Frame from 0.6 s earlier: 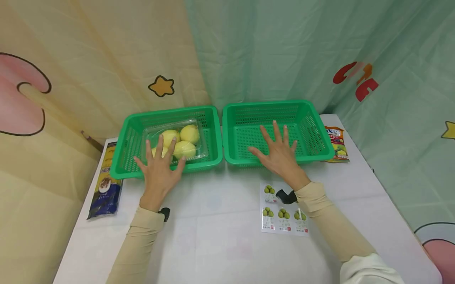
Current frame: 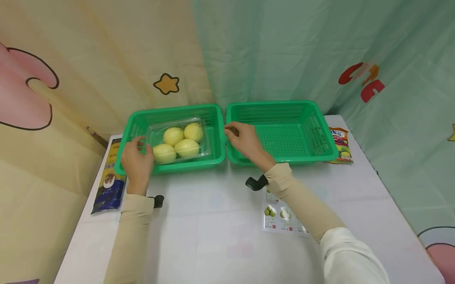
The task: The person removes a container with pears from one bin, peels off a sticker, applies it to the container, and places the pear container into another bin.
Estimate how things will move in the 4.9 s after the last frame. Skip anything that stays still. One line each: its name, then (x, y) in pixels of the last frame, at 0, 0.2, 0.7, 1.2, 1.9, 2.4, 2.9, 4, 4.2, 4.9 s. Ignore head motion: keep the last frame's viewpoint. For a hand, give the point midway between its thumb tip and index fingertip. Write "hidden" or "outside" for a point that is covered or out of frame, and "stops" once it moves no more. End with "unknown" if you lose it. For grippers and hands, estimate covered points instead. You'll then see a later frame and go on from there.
right hand: (221, 130) (208, 128) (197, 127) (199, 131) (198, 132) unknown

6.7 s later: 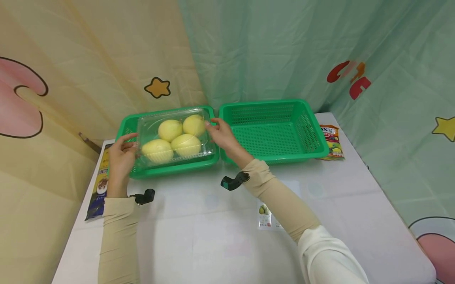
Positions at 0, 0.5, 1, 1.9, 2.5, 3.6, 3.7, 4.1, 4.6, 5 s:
clear plastic container of pears: (174, 137) (174, 138) (179, 138) (187, 150) (190, 161) (195, 176) (195, 176) (195, 176) (197, 182) (202, 190)
left hand: (132, 139) (132, 139) (136, 140) (141, 151) (143, 157) (147, 166) (148, 167) (147, 167) (149, 171) (152, 180)
right hand: (205, 120) (208, 126) (213, 123) (222, 132) (227, 141) (233, 156) (233, 155) (233, 155) (235, 160) (236, 167)

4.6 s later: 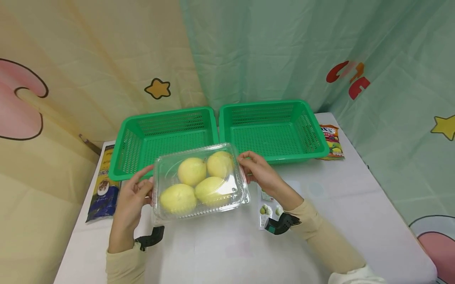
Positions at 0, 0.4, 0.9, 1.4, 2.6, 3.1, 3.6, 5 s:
clear plastic container of pears: (199, 182) (204, 190) (204, 192) (206, 198) (210, 202) (211, 201) (213, 196) (213, 195)
left hand: (151, 172) (154, 181) (156, 182) (159, 188) (170, 193) (172, 194) (173, 189) (173, 186)
right hand: (236, 161) (238, 167) (239, 169) (240, 178) (242, 187) (243, 187) (244, 180) (267, 181)

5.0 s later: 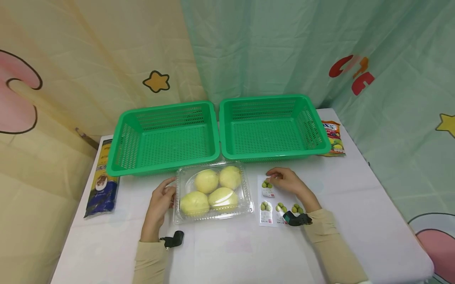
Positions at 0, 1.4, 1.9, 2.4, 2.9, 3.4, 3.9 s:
pear label sticker: (267, 188) (269, 190) (251, 184) (218, 186) (213, 187) stops
left hand: (172, 183) (172, 183) (163, 182) (200, 189) (213, 197) stops
right hand: (267, 178) (269, 182) (248, 175) (214, 176) (208, 176) stops

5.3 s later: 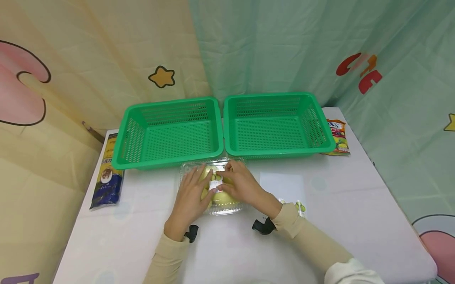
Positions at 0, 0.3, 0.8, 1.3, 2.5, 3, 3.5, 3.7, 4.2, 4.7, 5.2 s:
left hand: (212, 181) (212, 183) (211, 181) (209, 182) (204, 182) (170, 184) (176, 186) stops
right hand: (214, 181) (215, 182) (213, 182) (212, 181) (213, 188) (245, 178) (248, 173) (247, 173) (247, 175) (249, 176) (250, 179)

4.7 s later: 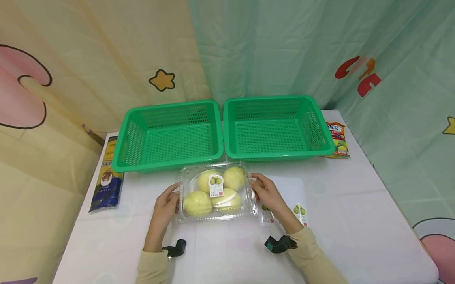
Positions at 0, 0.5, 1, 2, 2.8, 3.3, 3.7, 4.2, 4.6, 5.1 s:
clear plastic container of pears: (217, 191) (217, 194) (216, 195) (218, 195) (221, 195) (223, 192) (224, 191) (225, 186) (232, 179) (232, 178)
pear label sticker: (216, 185) (217, 188) (216, 188) (218, 189) (221, 188) (223, 186) (224, 184) (227, 180) (231, 173) (232, 173)
left hand: (176, 189) (176, 191) (175, 192) (176, 192) (178, 194) (179, 189) (181, 187) (182, 182) (187, 179) (186, 176)
right hand: (248, 179) (250, 181) (250, 182) (253, 183) (259, 183) (261, 179) (260, 180) (262, 175) (270, 167) (272, 165)

